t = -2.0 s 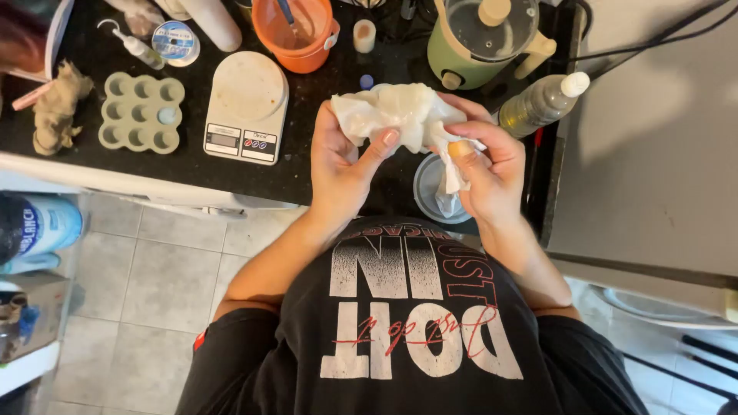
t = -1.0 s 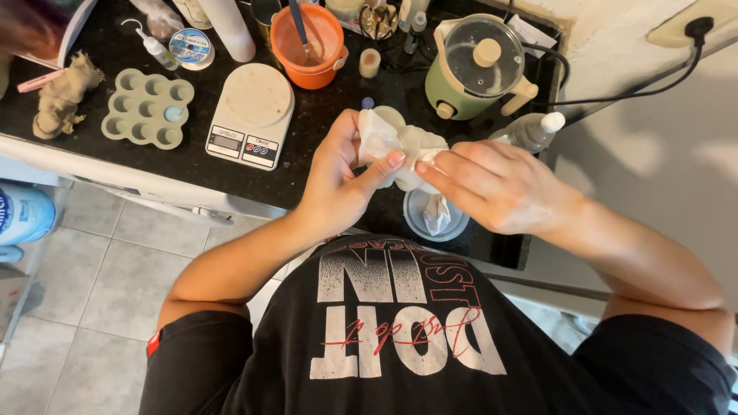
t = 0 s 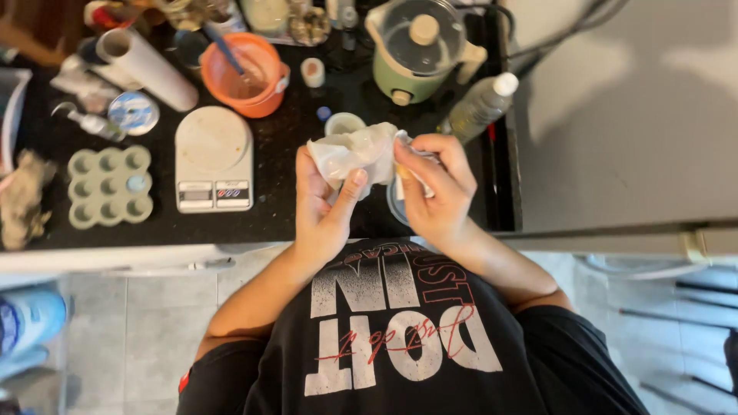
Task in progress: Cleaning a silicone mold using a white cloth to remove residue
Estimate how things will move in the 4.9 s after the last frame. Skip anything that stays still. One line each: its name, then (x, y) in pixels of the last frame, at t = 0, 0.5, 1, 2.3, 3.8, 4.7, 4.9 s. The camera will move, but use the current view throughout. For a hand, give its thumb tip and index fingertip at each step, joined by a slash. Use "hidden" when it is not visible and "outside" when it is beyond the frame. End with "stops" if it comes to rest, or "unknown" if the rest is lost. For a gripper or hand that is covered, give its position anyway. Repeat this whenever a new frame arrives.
translucent white silicone mold: (355, 154) (426, 170) (458, 185) (343, 168) (345, 172) (345, 178) (356, 183)
white cloth: (404, 164) (472, 219) (500, 209) (410, 210) (380, 193) (402, 205) (402, 210)
left hand: (358, 169)/(340, 151) (439, 193)/(407, 151) (452, 217)/(434, 165) (354, 185)/(320, 158) (349, 186)/(321, 162) (371, 195)/(325, 167) (374, 200)/(344, 172)
right hand: (403, 161)/(393, 148) (478, 197)/(478, 181) (489, 213)/(487, 208) (404, 189)/(397, 178) (381, 189)/(370, 190) (399, 192)/(392, 178) (405, 201)/(402, 192)

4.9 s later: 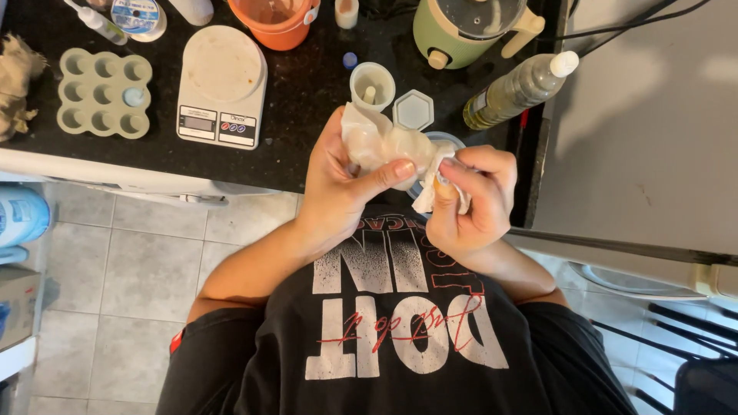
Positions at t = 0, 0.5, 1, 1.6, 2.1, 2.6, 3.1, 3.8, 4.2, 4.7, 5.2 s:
translucent white silicone mold: (392, 144) (391, 139) (385, 139) (382, 135) (371, 129) (380, 142) (383, 145) (373, 141) (381, 145) (377, 141) (377, 127)
white cloth: (438, 184) (424, 170) (422, 164) (457, 163) (440, 165) (447, 164) (439, 165) (415, 160) (440, 165) (432, 167) (434, 124)
left hand: (409, 168)/(380, 129) (410, 158)/(384, 131) (403, 153)/(383, 130) (392, 148)/(364, 121) (406, 159)/(342, 108) (395, 154)/(368, 125) (398, 156)/(382, 131) (397, 145)/(370, 130) (395, 145)/(374, 127) (401, 142)/(380, 121) (388, 132)/(357, 106)
right hand: (445, 176)/(443, 165) (426, 157)/(416, 159) (425, 158)/(413, 161) (473, 153)/(460, 156) (412, 173)/(443, 148) (416, 155)/(440, 147) (426, 156)/(422, 165) (410, 145)/(402, 151) (431, 159)/(427, 164) (426, 165)/(414, 164) (403, 163)/(428, 105)

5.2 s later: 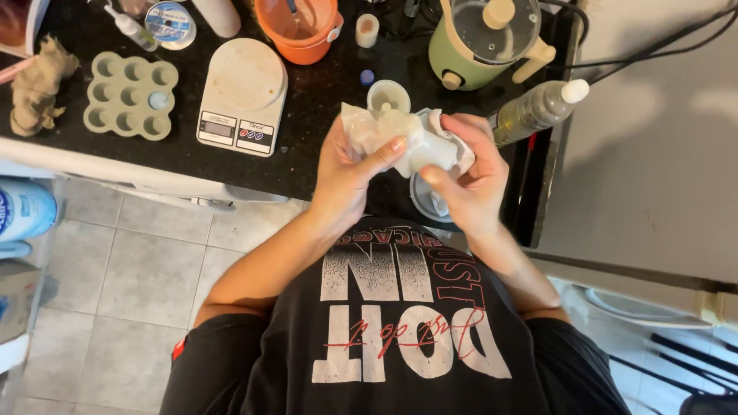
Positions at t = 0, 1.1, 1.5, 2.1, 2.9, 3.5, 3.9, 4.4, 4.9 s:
translucent white silicone mold: (398, 138) (395, 150) (394, 148) (402, 139) (371, 105) (397, 104) (411, 96) (412, 111) (406, 155)
white cloth: (452, 138) (451, 174) (452, 173) (461, 159) (449, 180) (450, 172) (448, 175) (441, 183) hidden
left hand: (409, 143)/(380, 118) (429, 183)/(397, 131) (415, 180)/(388, 131) (402, 147)/(381, 119) (284, 101)/(338, 95) (313, 92)/(363, 85) (324, 139)/(386, 87) (300, 155)/(382, 104) (363, 142)/(374, 163)
right hand: (421, 173)/(447, 120) (422, 169)/(426, 159) (414, 170)/(424, 154) (416, 164)/(447, 125) (441, 168)/(440, 161) (437, 163)/(454, 144) (391, 172)/(406, 90) (451, 175)/(461, 139) (414, 197)/(439, 162)

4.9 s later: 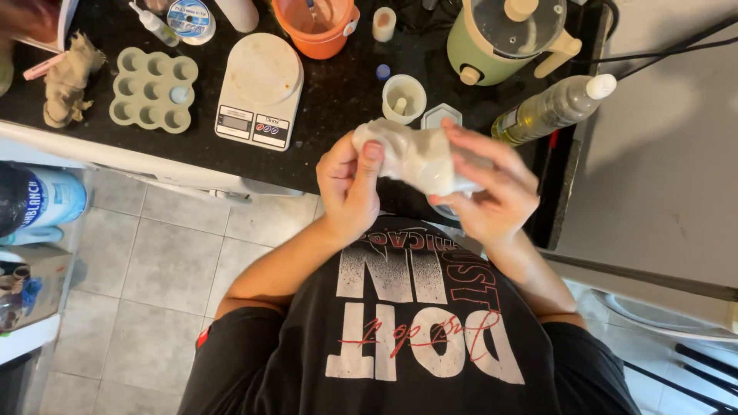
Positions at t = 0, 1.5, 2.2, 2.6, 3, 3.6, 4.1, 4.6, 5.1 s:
translucent white silicone mold: (415, 157) (403, 146) (362, 146) (382, 143) (395, 151) (386, 140) (381, 136) (403, 139) (395, 128)
left hand: (373, 143)/(384, 165) (401, 156)/(384, 120) (382, 154)/(340, 125) (400, 161)/(367, 124) (410, 176)/(388, 132) (400, 149)/(373, 123) (406, 149)/(376, 126) (414, 163)/(373, 122) (414, 138)/(384, 113)
right hand: (423, 199)/(449, 165) (399, 171)/(423, 154) (385, 171)/(399, 160) (402, 169)/(414, 164) (413, 164)/(422, 167) (406, 152)/(402, 154) (414, 144)/(406, 131) (417, 159)/(441, 128) (414, 158)/(425, 139)

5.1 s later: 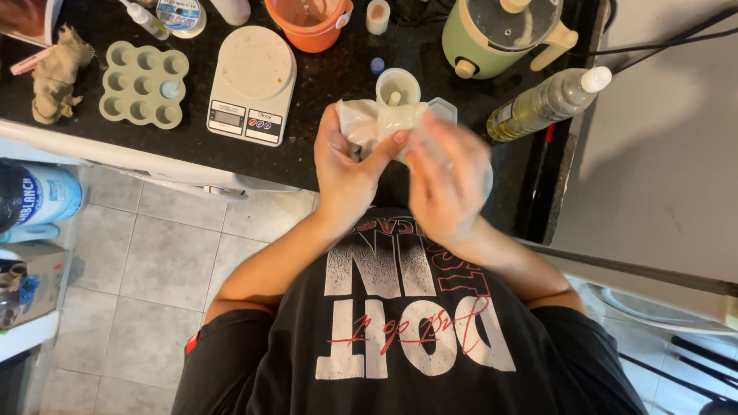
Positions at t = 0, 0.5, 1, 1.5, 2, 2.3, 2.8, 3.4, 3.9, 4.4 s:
translucent white silicone mold: (385, 127) (392, 151) (390, 153) (392, 152) (391, 146) (394, 150) (394, 157) (391, 158) (396, 157) (400, 157)
left hand: (404, 136)/(374, 112) (402, 155)/(395, 135) (397, 147)/(390, 135) (400, 151)/(389, 135) (411, 170)/(374, 122) (410, 174)/(378, 132) (409, 175)/(396, 148) (408, 171)/(397, 146) (401, 162)/(389, 139) (398, 168)/(381, 136)
right hand: (404, 158)/(414, 138) (398, 181)/(419, 149) (392, 173)/(398, 154) (398, 172)/(399, 163) (403, 166)/(426, 147) (402, 167)/(430, 128) (407, 183)/(417, 174) (410, 186)/(407, 184) (406, 182)/(409, 179) (409, 187)/(432, 149)

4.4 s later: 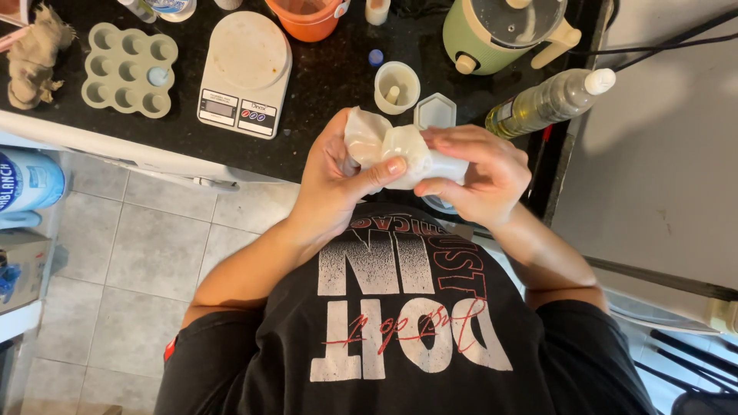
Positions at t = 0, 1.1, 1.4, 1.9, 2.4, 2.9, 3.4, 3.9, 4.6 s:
translucent white silicone mold: (404, 153) (389, 159) (398, 141) (411, 117) (412, 84) (412, 89) (409, 95) (425, 103) (410, 82)
white cloth: hidden (473, 153) (464, 160) (456, 166) (519, 152) (442, 136) (426, 153) (443, 142) (419, 181)
left hand: (401, 165)/(384, 130) (361, 149)/(376, 147) (370, 141)/(384, 129) (378, 104)/(380, 102) (365, 85)/(379, 83) (367, 103)/(401, 93) (367, 117)/(393, 117) (383, 130)/(402, 140) (368, 120)/(398, 141)
right hand: (412, 185)/(438, 146) (412, 207)/(404, 197) (411, 181)/(413, 177) (441, 171)/(455, 149) (540, 138)/(543, 132) (460, 134)/(438, 105) (439, 143)/(416, 128) (460, 141)/(434, 120) (429, 165)/(404, 143)

